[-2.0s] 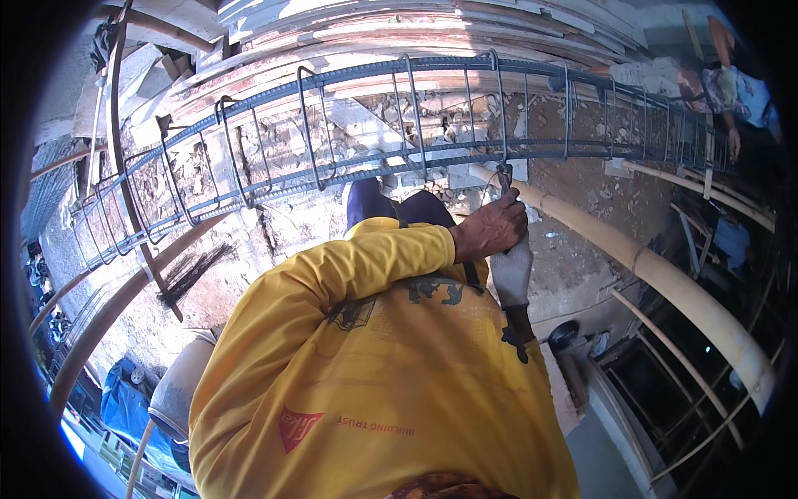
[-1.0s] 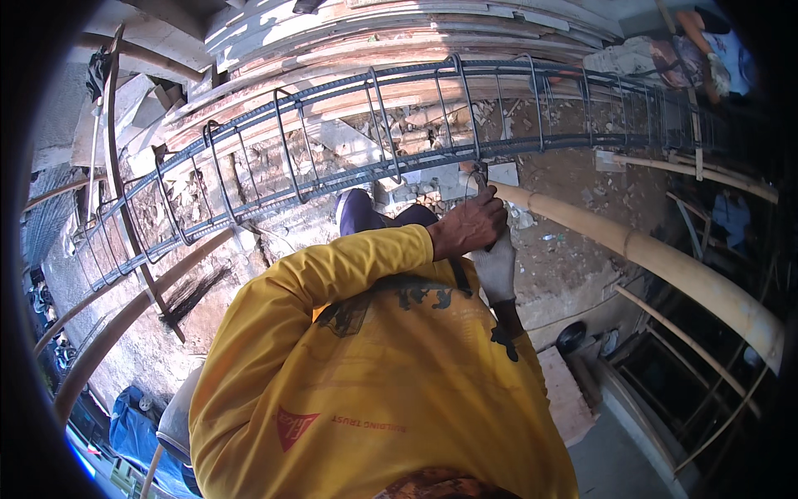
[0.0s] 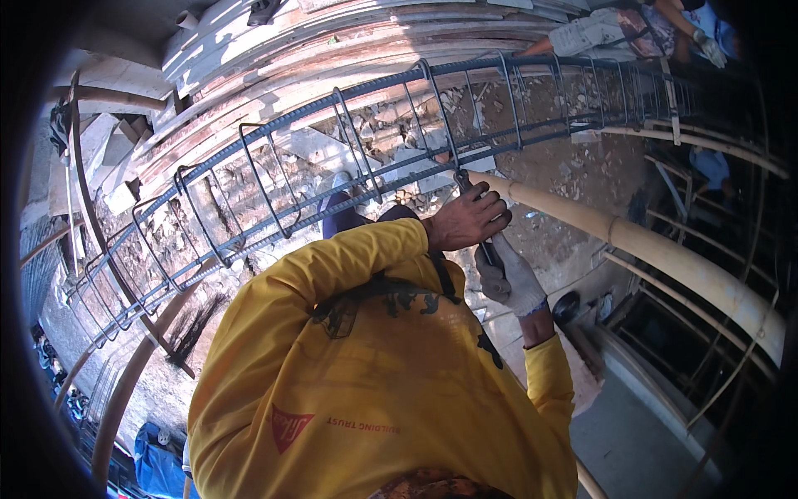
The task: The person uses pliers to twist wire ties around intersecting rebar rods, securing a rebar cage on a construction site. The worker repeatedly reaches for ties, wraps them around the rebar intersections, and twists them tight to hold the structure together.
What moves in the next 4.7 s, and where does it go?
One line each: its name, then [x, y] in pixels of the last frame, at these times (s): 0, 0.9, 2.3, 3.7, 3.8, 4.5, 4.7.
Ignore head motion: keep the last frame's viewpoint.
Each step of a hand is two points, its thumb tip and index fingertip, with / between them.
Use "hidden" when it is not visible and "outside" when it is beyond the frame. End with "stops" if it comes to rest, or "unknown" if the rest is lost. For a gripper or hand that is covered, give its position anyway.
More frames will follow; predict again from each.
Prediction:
metal pincer pliers: [475, 212] [481, 211] [471, 228] [375, 175] [376, 175] stops
thin tie wire: hidden [449, 192] [437, 235] [355, 127] [355, 128] hidden hidden
left hand: [491, 227]/[496, 215] [429, 199]/[429, 198] [458, 297]/[460, 289] [352, 157]/[359, 156] [352, 157]/[359, 155] [344, 202]/[332, 194] [344, 202]/[332, 197]
right hand: [494, 238]/[483, 264] [475, 255]/[472, 244] [450, 258]/[440, 236] [363, 200]/[381, 182] [364, 199]/[380, 181] [373, 199]/[385, 185] [374, 197]/[385, 184]

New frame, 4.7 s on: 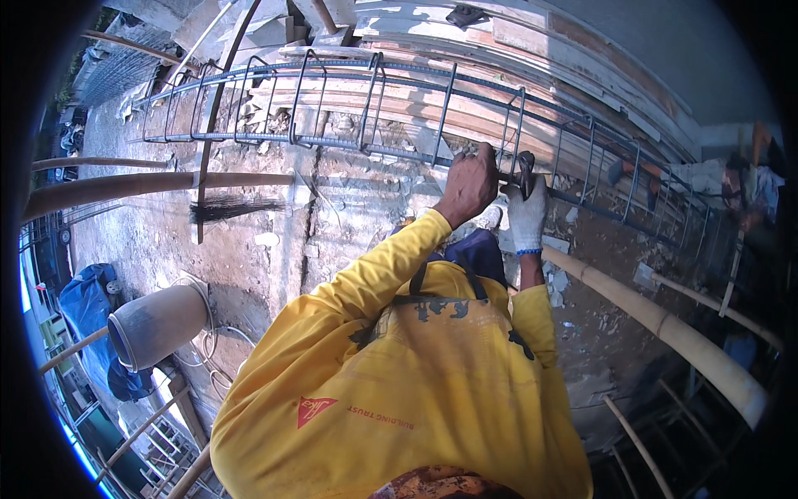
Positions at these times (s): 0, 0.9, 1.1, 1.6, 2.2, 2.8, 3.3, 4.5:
metal pincer pliers: [526, 175] [523, 173] [525, 173] [525, 171] [528, 164] [539, 170] [537, 151] [504, 184]
thin tie wire: hidden [473, 195] [478, 195] [477, 192] [492, 194] stops
left hand: [490, 171]/[487, 160] [462, 214]/[466, 215] [465, 215]/[471, 217] [466, 210]/[470, 213] [496, 181]/[497, 181] [501, 179]/[498, 181] [503, 180]/[502, 179] [492, 178]/[499, 182]
right hand: [510, 187]/[523, 183] [504, 185]/[525, 180] [502, 185]/[524, 180] [501, 187]/[523, 180] [502, 185]/[525, 159] [523, 175]/[534, 167] [528, 161]/[533, 168] [506, 190]/[514, 188]

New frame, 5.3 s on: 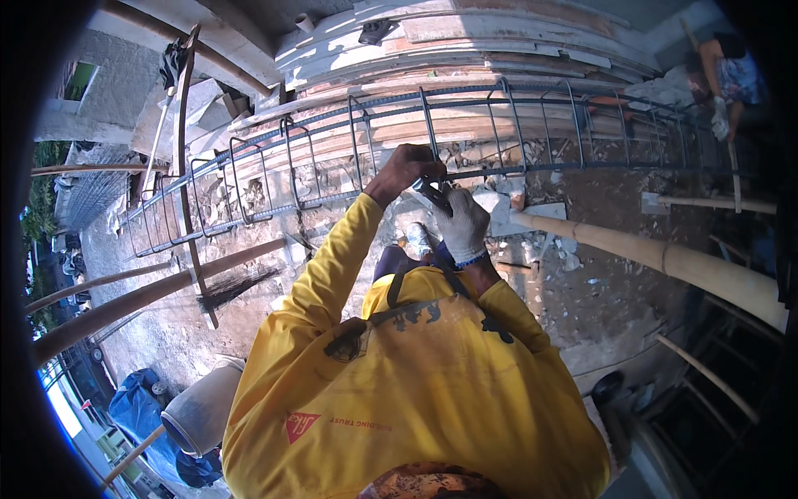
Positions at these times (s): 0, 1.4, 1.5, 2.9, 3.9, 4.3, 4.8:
metal pincer pliers: [434, 197] [467, 203] [467, 205] [442, 244] [446, 235] [453, 219] [449, 220]
right hand: [435, 202]/[444, 193] [444, 194]/[439, 202] [445, 195]/[439, 202] [437, 269]/[442, 247] [443, 269]/[438, 233] [447, 244]/[460, 229] [450, 251]/[465, 234]

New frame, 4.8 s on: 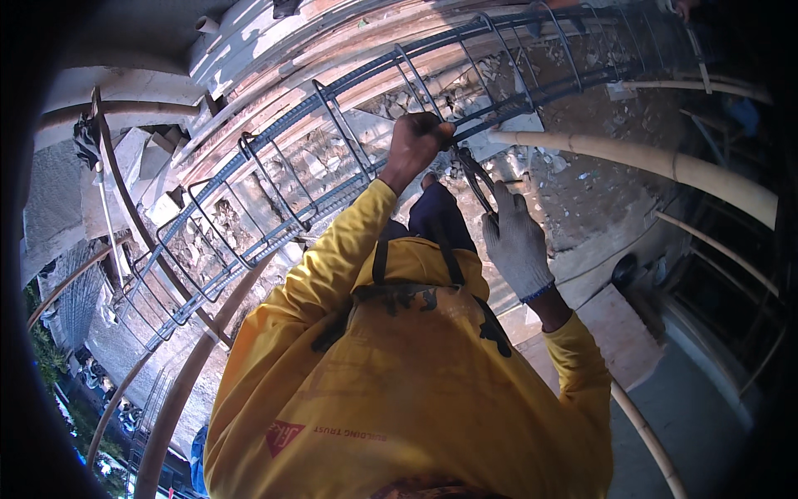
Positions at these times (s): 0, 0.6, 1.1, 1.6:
metal pincer pliers: [478, 182] [486, 186] [471, 188] [466, 169]
right hand: [489, 216]/[499, 193] [497, 222]/[507, 184] [475, 226]/[486, 193] [459, 197]/[465, 182]

